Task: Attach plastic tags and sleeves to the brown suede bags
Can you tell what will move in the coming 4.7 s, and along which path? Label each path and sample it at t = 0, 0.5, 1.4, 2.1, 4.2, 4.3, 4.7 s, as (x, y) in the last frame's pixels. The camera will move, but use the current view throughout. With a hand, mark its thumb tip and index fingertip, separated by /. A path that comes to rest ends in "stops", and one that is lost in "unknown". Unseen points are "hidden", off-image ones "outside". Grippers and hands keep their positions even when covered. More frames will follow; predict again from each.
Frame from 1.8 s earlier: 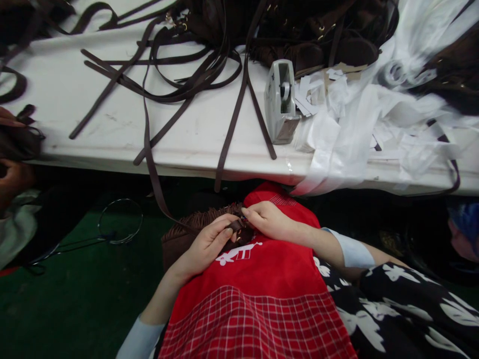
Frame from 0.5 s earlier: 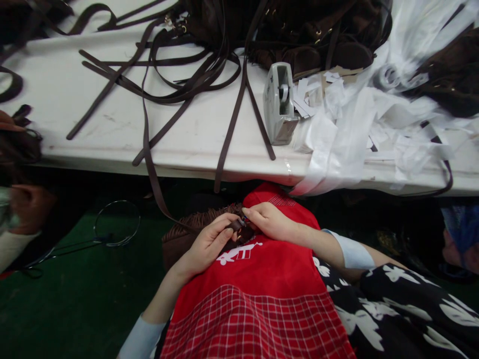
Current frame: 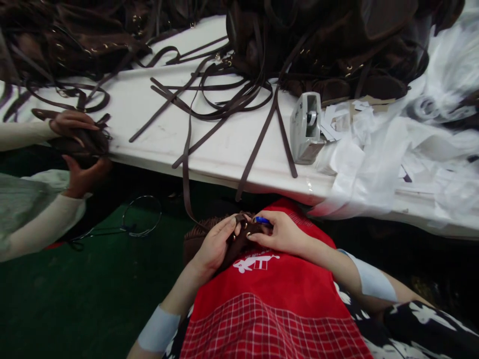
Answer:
brown fringed suede bag: (225, 242) (203, 248) (224, 266) (229, 243) (159, 283) (172, 254) (196, 227)
blue lighter: (261, 220) (253, 203) (236, 206) hidden (224, 200) (232, 197) (225, 216)
left hand: (237, 219)/(239, 232) (213, 208)/(219, 203) (230, 218)/(243, 217) (251, 217)/(252, 224) unknown
right hand: (250, 237)/(255, 232) (240, 213)/(244, 219) (225, 211)/(230, 215) (259, 214)/(270, 232) (212, 219)/(214, 212) (216, 219)/(218, 211) (209, 242)/(208, 229)

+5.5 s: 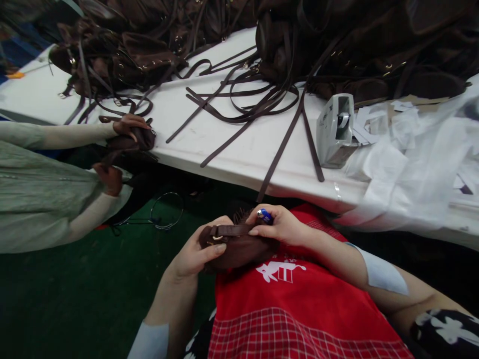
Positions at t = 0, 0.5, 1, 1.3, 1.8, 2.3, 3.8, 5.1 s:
brown fringed suede bag: (238, 245) (244, 250) (258, 247) (258, 247) (258, 247) (266, 235) (268, 240) (264, 240)
blue lighter: (266, 216) (264, 214) (265, 224) (266, 231) (267, 229) (277, 233) hidden hidden
left hand: (227, 245)/(235, 233) (233, 251)/(243, 240) (249, 248)/(255, 235) (251, 247)/(255, 233) (252, 248)/(258, 235) (272, 249)/(275, 242) (266, 245)/(268, 232) (260, 242)/(263, 228)
right hand: (250, 235)/(249, 226) (253, 231)/(257, 224) (262, 219)/(270, 236) (263, 222)/(268, 239) (263, 220)/(269, 240) (277, 223)/(286, 244) (271, 218)/(280, 239) (269, 223)/(272, 242)

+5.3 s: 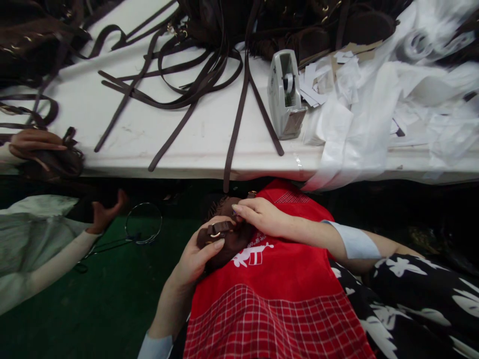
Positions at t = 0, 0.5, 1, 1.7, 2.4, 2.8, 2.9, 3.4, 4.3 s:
brown fringed suede bag: (228, 234) (201, 216) (177, 209) (205, 222) (207, 234) (211, 236) (214, 232) (224, 217) (226, 216)
blue lighter: hidden (235, 224) (210, 293) (230, 227) (232, 205) (228, 204) (235, 204) hidden hidden
left hand: (223, 241)/(227, 222) (179, 234)/(177, 217) (180, 227)/(162, 222) (209, 255)/(208, 227) (193, 255)/(207, 245) (207, 242)/(218, 237) (211, 240)/(221, 237) (235, 236)/(234, 241) (237, 236)/(237, 239)
right hand: (232, 212)/(236, 223) (224, 226)/(224, 223) (193, 282)/(198, 276) (222, 217)/(223, 215) (216, 229)/(223, 222) (208, 224)/(213, 221) (215, 221)/(217, 217) (235, 200)/(254, 212) (235, 205)/(252, 217)

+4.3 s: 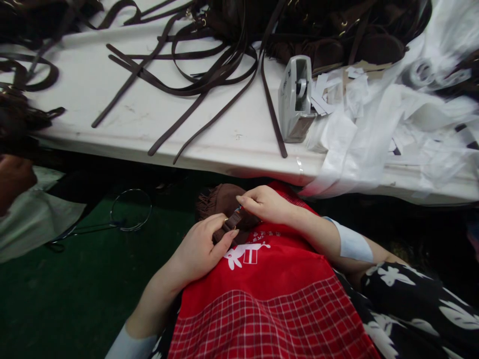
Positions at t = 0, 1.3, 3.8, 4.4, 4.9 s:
brown fringed suede bag: (225, 209) (196, 196) (197, 189) (194, 198) (164, 211)
blue lighter: hidden (239, 234) (313, 121) stops
left hand: (235, 230)/(233, 233) (198, 222)/(193, 214) (210, 208)/(197, 203) (184, 246)/(186, 232) (171, 307)/(161, 315)
right hand: (236, 199)/(251, 213) (224, 230)/(225, 225) (343, 95)/(337, 97) (223, 207)/(197, 178) (173, 181)/(184, 181)

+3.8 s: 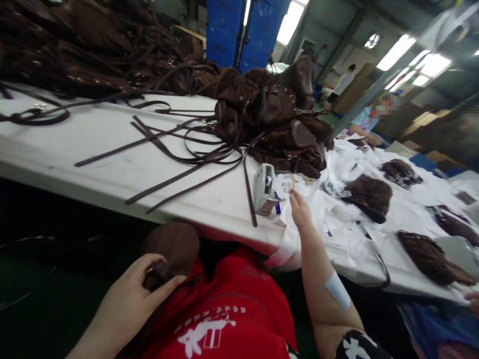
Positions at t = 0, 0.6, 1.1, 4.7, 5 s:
brown fringed suede bag: (171, 251) (164, 262) (129, 276) (217, 190) (217, 190)
left hand: (182, 276)/(166, 269) (140, 328)/(154, 304) outside (175, 272)/(176, 270) (222, 295)/(224, 260)
right hand: (293, 196)/(290, 194) (194, 275)/(178, 239) (163, 241)/(169, 241) (304, 211)/(301, 214) (244, 264)/(244, 270)

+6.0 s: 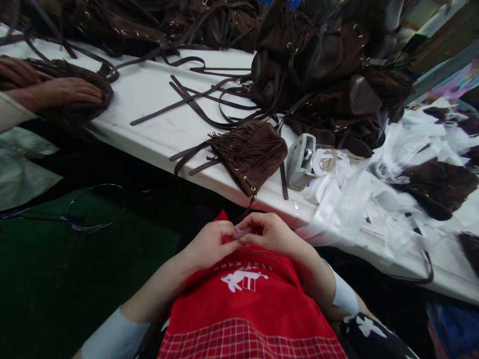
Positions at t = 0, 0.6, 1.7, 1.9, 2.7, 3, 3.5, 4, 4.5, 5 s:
small clear plastic sleeve: (241, 232) (213, 238) (217, 232) (217, 233) (221, 232) (225, 230) (228, 237) (230, 236) (230, 228) (232, 233)
left hand: (244, 244)/(241, 246) (212, 241)/(202, 252) (218, 232)/(218, 237) (218, 233)/(216, 239) (222, 235)/(217, 241) (228, 234)/(229, 235) (230, 237)/(232, 243) (230, 241)/(231, 248) (238, 226)/(239, 227) (244, 222)/(244, 232)
right hand: (242, 239)/(240, 231) (235, 223)/(232, 221) (270, 196)/(258, 193) (268, 197)/(257, 194) (265, 200)/(252, 200) (259, 203)/(248, 204) (257, 202)/(246, 205) (251, 204)/(245, 209) stops

